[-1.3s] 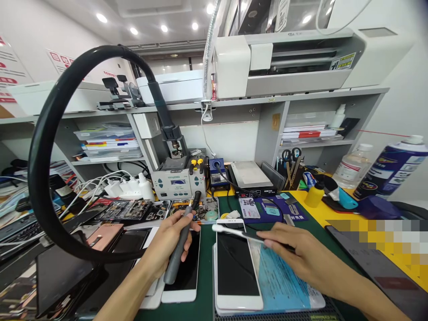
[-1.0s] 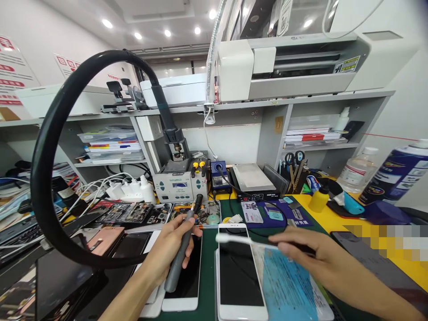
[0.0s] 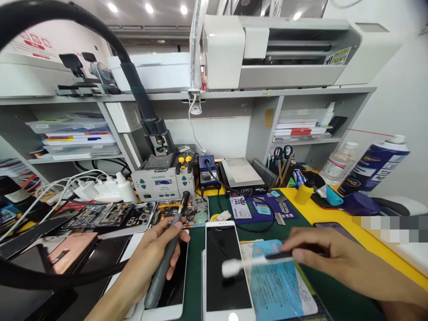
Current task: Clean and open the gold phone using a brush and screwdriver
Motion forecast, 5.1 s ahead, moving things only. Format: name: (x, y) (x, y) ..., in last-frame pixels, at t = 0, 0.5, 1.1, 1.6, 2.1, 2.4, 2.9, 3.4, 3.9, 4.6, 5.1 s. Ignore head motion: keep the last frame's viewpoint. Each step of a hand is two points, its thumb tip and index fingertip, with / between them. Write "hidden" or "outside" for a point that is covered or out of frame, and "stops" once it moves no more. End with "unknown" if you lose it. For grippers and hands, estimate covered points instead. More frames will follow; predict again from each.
white toothbrush with black grip: (267, 259) (273, 269) (263, 218) (245, 219) (238, 250) (250, 225) (250, 244) (248, 262) (278, 258) (291, 270) (301, 280)
right hand: (291, 252)/(281, 250) (293, 253)/(285, 254) (285, 226)/(279, 227) (263, 229)/(257, 228) (254, 236)/(252, 239) (261, 231)/(256, 228) (267, 255)/(260, 244) (271, 261)/(262, 250) (300, 283)/(286, 268) unknown

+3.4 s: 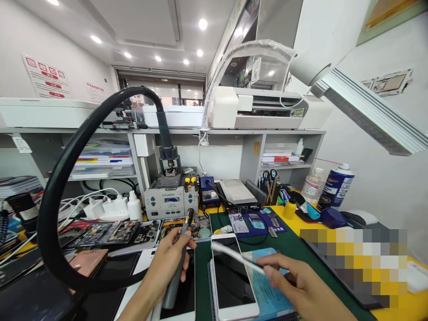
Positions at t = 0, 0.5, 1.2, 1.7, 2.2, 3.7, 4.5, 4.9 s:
white toothbrush with black grip: (249, 263) (272, 258) (282, 267) (291, 274) (277, 243) (254, 229) (255, 249) (259, 225)
grey electric screwdriver: (177, 267) (177, 267) (179, 269) (181, 270) (179, 273) (181, 266) (194, 270) (192, 265)
left hand: (193, 228)/(192, 231) (193, 230)/(192, 230) (195, 232)/(193, 230) (195, 234)/(194, 232) (197, 233)/(194, 231) (197, 232)/(194, 231) (213, 248)/(205, 248) (211, 243)/(203, 243)
right hand: (266, 258)/(260, 253) (289, 272)/(279, 267) unknown

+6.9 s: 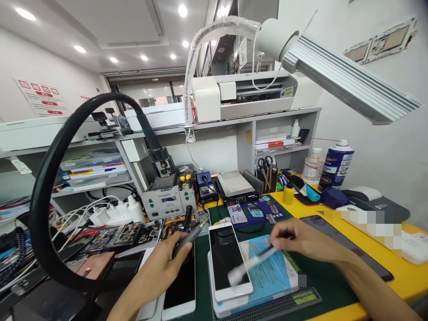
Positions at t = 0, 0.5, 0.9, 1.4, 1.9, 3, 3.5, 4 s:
white toothbrush with black grip: (256, 260) (244, 247) (244, 222) (240, 217) (241, 233) (244, 231) (251, 222) (256, 212)
grey electric screwdriver: (185, 243) (188, 251) (176, 246) (191, 271) (191, 254) (188, 251) (184, 234) (190, 240)
left hand: (192, 245)/(191, 246) (192, 255)/(186, 254) (185, 254)/(180, 252) (195, 286)/(190, 271) (196, 260)/(191, 259) (197, 259)/(190, 265) (193, 241)/(187, 246) (197, 243)/(194, 250)
right hand: (268, 233)/(271, 239) (261, 228)/(262, 234) (259, 222)/(259, 229) (255, 221)/(256, 227) (256, 233)/(258, 239) (263, 235)/(264, 242) (267, 232)/(266, 238) (273, 221)/(272, 227)

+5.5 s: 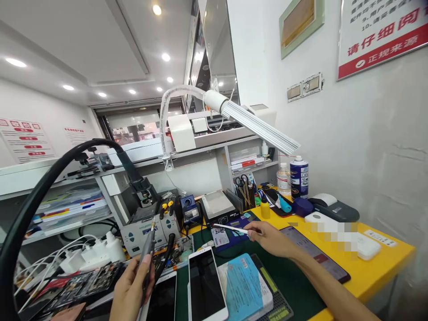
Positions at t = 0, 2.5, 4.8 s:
white toothbrush with black grip: (234, 228) (220, 241) (220, 241)
grey electric screwdriver: (145, 263) (259, 248) outside
second gold phone with white front: (163, 299) (163, 299) (158, 313)
right hand: (243, 230)/(244, 231) (239, 218)/(239, 228) (154, 318)/(160, 316)

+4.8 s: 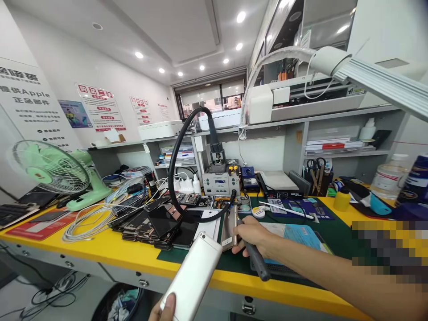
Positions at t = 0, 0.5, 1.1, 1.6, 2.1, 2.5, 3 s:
grey electric screwdriver: (255, 256) (261, 257) (306, 261) (326, 270) (330, 242) (301, 200) (308, 206)
gold phone with white front: hidden hidden (241, 246) (264, 219) (261, 199) (273, 193) (276, 211)
right hand: (228, 228)/(229, 231) (229, 230)/(231, 233) (256, 225)/(262, 231) (284, 217)/(284, 229) (295, 196)/(288, 207) (281, 198)/(287, 202) (287, 208)/(285, 211)

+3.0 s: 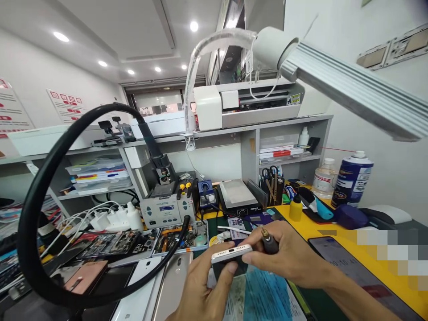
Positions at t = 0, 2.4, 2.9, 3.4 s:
grey electric screwdriver: (269, 243) (256, 249) stops
gold phone with white front: (231, 263) hidden hidden (217, 265)
right hand: (243, 259)/(243, 261) (251, 207)/(252, 208) (265, 177)/(266, 172) (267, 173)/(268, 170)

